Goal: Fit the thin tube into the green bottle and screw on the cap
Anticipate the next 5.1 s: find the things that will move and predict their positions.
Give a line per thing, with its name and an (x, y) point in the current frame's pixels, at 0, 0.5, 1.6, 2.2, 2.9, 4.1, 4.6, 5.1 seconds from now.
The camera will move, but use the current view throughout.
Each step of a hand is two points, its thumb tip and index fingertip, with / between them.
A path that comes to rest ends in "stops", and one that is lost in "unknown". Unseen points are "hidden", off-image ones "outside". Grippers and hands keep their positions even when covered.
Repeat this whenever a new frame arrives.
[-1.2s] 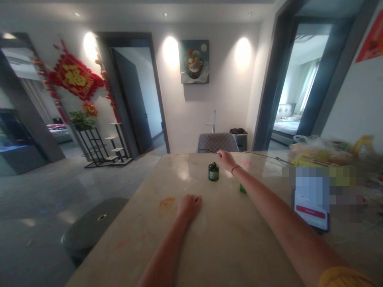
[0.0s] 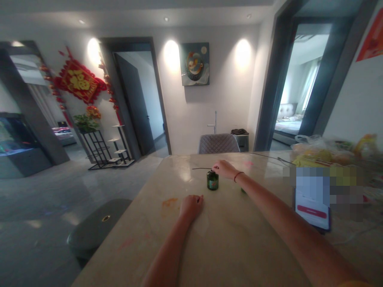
green glass bottle: (213, 181) (213, 181) (213, 181) (213, 181) (213, 181) (215, 196) stops
green bottle cap: (243, 191) (243, 191) (243, 191) (243, 185) (211, 163) (216, 182) stops
thin black reed stick: (202, 168) (203, 170) (227, 183) (247, 202) stops
left hand: (203, 196)/(200, 205) (202, 196)/(200, 205) (203, 196)/(200, 205) (202, 196)/(200, 205) (202, 196)/(200, 205) (220, 205)/(212, 193) unknown
right hand: (215, 169)/(215, 173) (214, 170)/(211, 171) (235, 185)/(235, 188) (244, 187)/(241, 186) (210, 170)/(210, 165) (217, 189)/(216, 185) (233, 177)/(237, 192) (232, 189)/(233, 182)

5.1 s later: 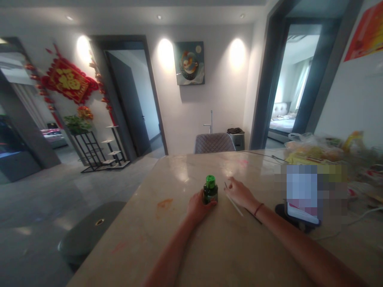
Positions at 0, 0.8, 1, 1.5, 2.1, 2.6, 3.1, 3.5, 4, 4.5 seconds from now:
green glass bottle: (211, 195) (214, 181) (214, 181) (214, 181) (214, 181) (212, 187) (207, 192) stops
green bottle cap: (210, 181) (214, 168) (214, 168) (214, 168) (214, 168) (213, 171) (207, 179) (205, 182) (209, 179) (209, 182)
thin white tube: (235, 206) (226, 186) (223, 181) (226, 185) stops
left hand: (215, 202)/(206, 192) (212, 202)/(209, 190) (211, 201)/(209, 193) (197, 180)/(201, 199) (199, 189)/(194, 186) (213, 194)/(192, 181) unknown
right hand: (227, 189)/(228, 182) (225, 183)/(223, 183) (226, 183)/(224, 182) (227, 189)/(240, 200) (215, 167)/(219, 172) (208, 176)/(211, 171) (201, 184)/(208, 181) (204, 171)/(209, 181) (212, 185)/(204, 172) (210, 177)/(211, 167)

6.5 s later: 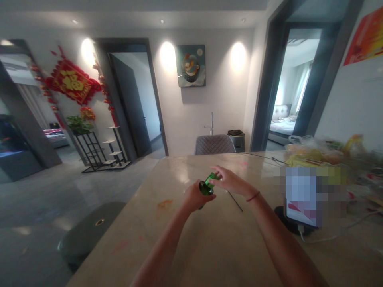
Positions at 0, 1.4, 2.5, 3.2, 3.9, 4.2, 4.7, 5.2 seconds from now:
green bottle cap: (211, 179) (243, 183) stops
thin white tube: (225, 184) (225, 184) (225, 184) (225, 184) (225, 184) (225, 184) (219, 180) (216, 178)
left hand: (214, 197)/(205, 189) (214, 195)/(205, 186) (211, 185)/(203, 176) (211, 195)/(208, 185) (197, 185)/(200, 184) (200, 200)/(199, 190) stops
right hand: (211, 182)/(208, 170) (241, 184)/(240, 171) (204, 198)/(201, 183) unknown

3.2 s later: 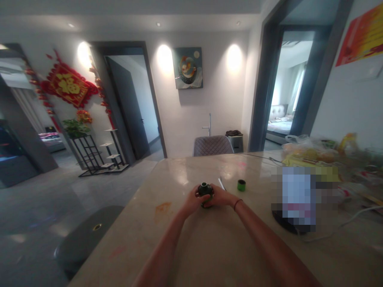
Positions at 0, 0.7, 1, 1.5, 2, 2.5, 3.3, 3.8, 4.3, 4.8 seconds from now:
thin black reed stick: (223, 185) (223, 185) (223, 185) (223, 185) (223, 185) (223, 185) (223, 185) (219, 188) (216, 161) (215, 162)
thin white tube: (221, 184) (221, 184) (221, 184) (217, 181) (215, 180) (207, 166) (205, 179) (205, 179) hidden hidden
left hand: (210, 196)/(206, 186) (195, 187)/(198, 186) (199, 202)/(198, 191) stops

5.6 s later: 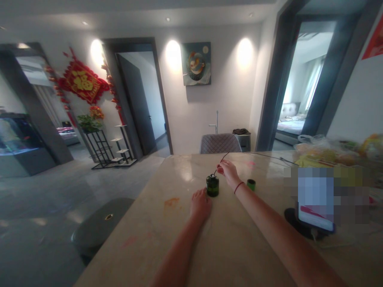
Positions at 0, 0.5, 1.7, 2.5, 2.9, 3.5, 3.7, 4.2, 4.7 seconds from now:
green glass bottle: (212, 187) (212, 187) (220, 176) stops
thin black reed stick: (221, 163) (217, 164) (219, 156) (215, 156) stops
left hand: (208, 199)/(206, 188) (207, 199)/(207, 188) (209, 198)/(209, 189) (209, 199)/(209, 191) (209, 199)/(209, 191) (206, 192)/(204, 177) (205, 201)/(213, 182) (208, 198)/(206, 203) (207, 200)/(206, 204)
right hand: (219, 164)/(219, 162) (221, 172)/(221, 169) (225, 183)/(225, 175) (218, 183)/(221, 174) (219, 183)/(220, 173) (235, 185)/(230, 170) (240, 194)/(227, 184) (223, 170)/(223, 164) (217, 164)/(218, 167)

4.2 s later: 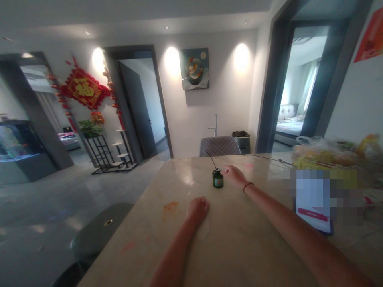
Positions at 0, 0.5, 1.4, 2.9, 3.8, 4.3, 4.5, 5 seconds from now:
green glass bottle: (218, 179) (218, 179) (218, 179) (218, 179) (215, 199) stops
green bottle cap: (250, 188) (250, 188) (250, 188) (218, 167) (216, 187) stops
thin black reed stick: (212, 160) (212, 160) (236, 187) (237, 195) stops
left hand: (207, 202)/(205, 207) (206, 204)/(205, 208) (206, 203)/(204, 208) (206, 204)/(205, 209) (223, 208)/(213, 197) stops
right hand: (222, 173)/(222, 167) (216, 168)/(217, 170) (233, 179)/(233, 178) (216, 170)/(219, 166) (216, 197)/(218, 184) (225, 186)/(220, 182) (228, 184)/(224, 181) (229, 182)/(225, 180)

